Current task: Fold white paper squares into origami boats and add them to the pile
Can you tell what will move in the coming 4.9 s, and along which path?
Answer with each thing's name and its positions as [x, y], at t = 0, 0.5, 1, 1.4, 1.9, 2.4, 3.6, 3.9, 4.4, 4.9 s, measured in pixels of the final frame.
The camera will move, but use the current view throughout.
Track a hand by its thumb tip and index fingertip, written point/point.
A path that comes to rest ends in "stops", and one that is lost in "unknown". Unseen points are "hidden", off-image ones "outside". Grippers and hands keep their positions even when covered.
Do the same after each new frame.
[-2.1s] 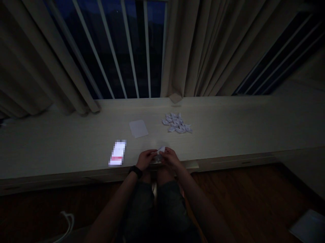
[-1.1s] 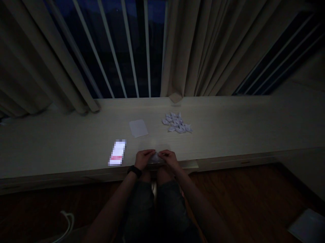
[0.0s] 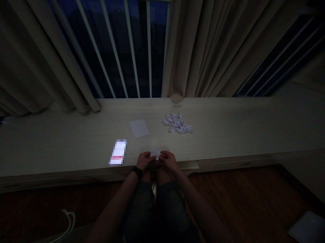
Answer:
left hand: [157, 157]/[155, 156] [156, 157]/[151, 158] [155, 157]/[150, 157] [154, 156]/[148, 157] [156, 157]/[149, 155] [156, 161]/[152, 155] [151, 159]/[153, 156] [150, 161]/[153, 154] [149, 161]/[152, 154] [155, 161]/[154, 154]
right hand: [159, 157]/[159, 153] [159, 158]/[159, 155] [158, 158]/[156, 160] [159, 161]/[157, 163] [156, 165]/[154, 163] [156, 155]/[157, 153] [155, 158]/[152, 152] [155, 159]/[152, 152] [156, 161]/[154, 153] [158, 162]/[155, 155]

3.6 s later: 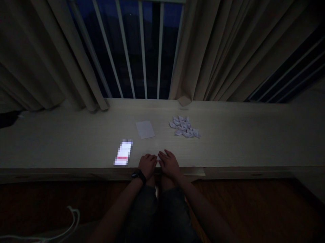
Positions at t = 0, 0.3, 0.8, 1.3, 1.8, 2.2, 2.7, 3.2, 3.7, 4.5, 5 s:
folded white origami paper: [158, 160] [158, 161] [158, 161] [160, 159] [161, 164] [160, 157] [160, 158] [162, 160] [164, 163] [166, 163] [168, 164]
left hand: [156, 162]/[158, 159] [155, 164]/[158, 157] [155, 164]/[158, 157] [160, 165]/[159, 157] [157, 167]/[160, 164] [158, 156]/[158, 161] [162, 159]/[159, 158] [162, 161]/[159, 162] [163, 163]/[161, 164] [160, 157]/[160, 157] [170, 162]/[168, 160]
right hand: [160, 161]/[158, 154] [160, 163]/[157, 155] [162, 165]/[159, 156] [163, 166]/[161, 158] [164, 168]/[162, 162] [164, 155]/[164, 159] [162, 157]/[165, 159] [163, 159]/[163, 160] [163, 157]/[161, 158] [157, 167]/[150, 157] unknown

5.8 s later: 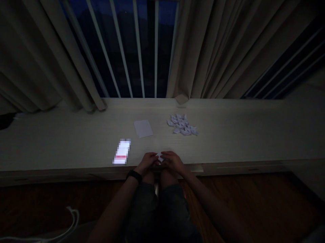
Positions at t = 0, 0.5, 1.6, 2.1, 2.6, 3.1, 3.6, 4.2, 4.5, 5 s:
right hand: [165, 162]/[161, 157] [164, 160]/[162, 158] [165, 158]/[164, 156] [165, 157]/[164, 156] stops

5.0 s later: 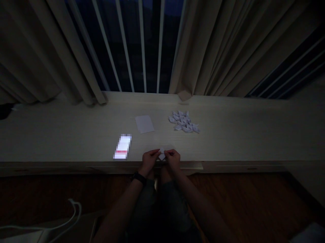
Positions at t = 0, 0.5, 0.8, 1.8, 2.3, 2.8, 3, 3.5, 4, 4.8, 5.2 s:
right hand: [166, 151]/[166, 153] [166, 152]/[167, 153] [166, 151]/[166, 153] [161, 152]/[163, 149] [162, 153]/[162, 148] [161, 155]/[162, 148] [162, 154]/[163, 148] [162, 155]/[161, 152] stops

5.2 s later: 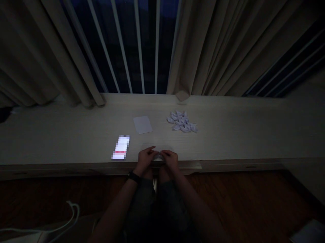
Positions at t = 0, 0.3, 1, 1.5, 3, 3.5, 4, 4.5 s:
right hand: [162, 152]/[161, 152] [163, 153]/[163, 151] [162, 149]/[162, 150] [162, 151]/[161, 148] [161, 155]/[162, 150] [161, 150]/[162, 156] [158, 155]/[161, 159] [159, 153]/[161, 159]

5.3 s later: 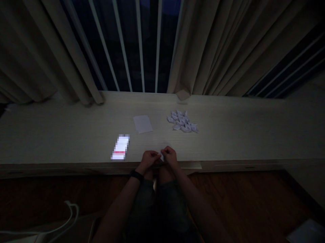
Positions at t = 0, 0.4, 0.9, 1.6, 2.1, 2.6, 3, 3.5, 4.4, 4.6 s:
left hand: [162, 155]/[160, 157] [159, 151]/[158, 152] [158, 151]/[157, 155] [157, 149]/[157, 150] [158, 149]/[157, 153] [159, 152]/[159, 155] [159, 151]/[158, 155] [158, 151]/[158, 150] [159, 151]/[159, 150] [161, 154]/[159, 150]
right hand: [162, 150]/[165, 154] [160, 153]/[161, 154] [160, 155]/[161, 155] [160, 156]/[160, 158] [159, 156]/[159, 157] [161, 153]/[161, 154] stops

